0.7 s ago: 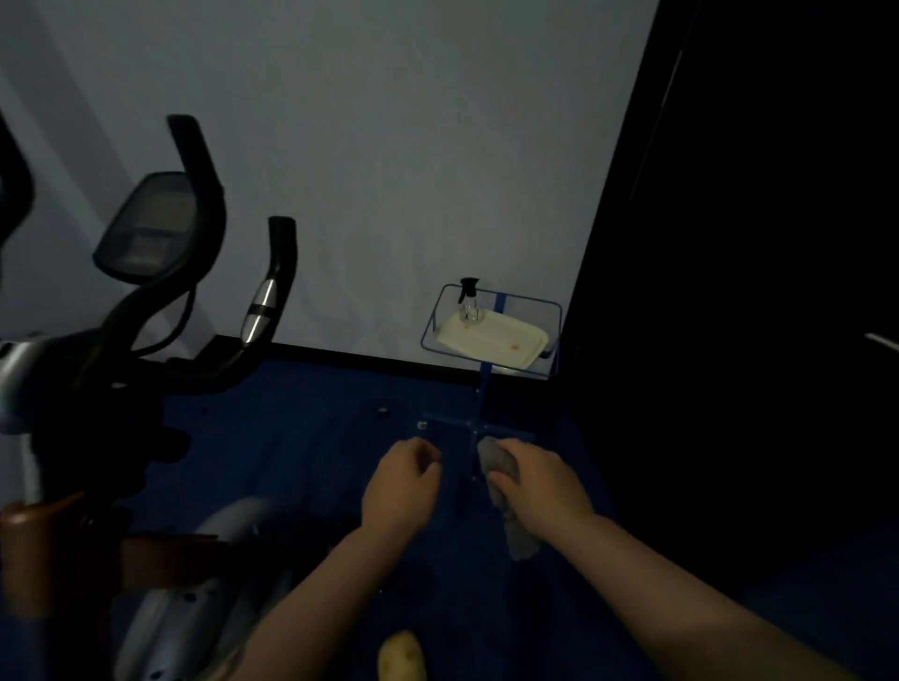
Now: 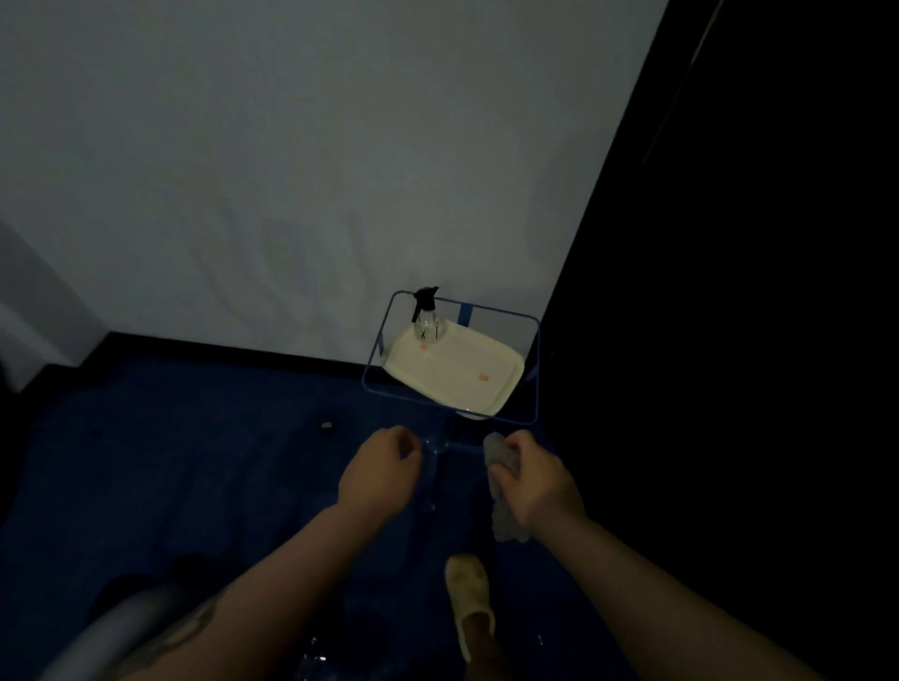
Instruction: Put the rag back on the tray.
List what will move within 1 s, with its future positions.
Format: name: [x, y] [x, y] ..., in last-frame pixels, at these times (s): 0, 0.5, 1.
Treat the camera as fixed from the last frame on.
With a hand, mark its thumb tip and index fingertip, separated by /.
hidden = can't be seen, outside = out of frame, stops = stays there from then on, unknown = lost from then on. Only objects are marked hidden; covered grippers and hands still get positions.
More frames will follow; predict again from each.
grey rag: [503, 486] [480, 362] [455, 373]
left hand: [413, 442]/[418, 448] [403, 378]/[407, 377] [377, 403]/[383, 400]
right hand: [494, 456]/[502, 453] [477, 353]/[479, 348] [460, 381]/[465, 371]

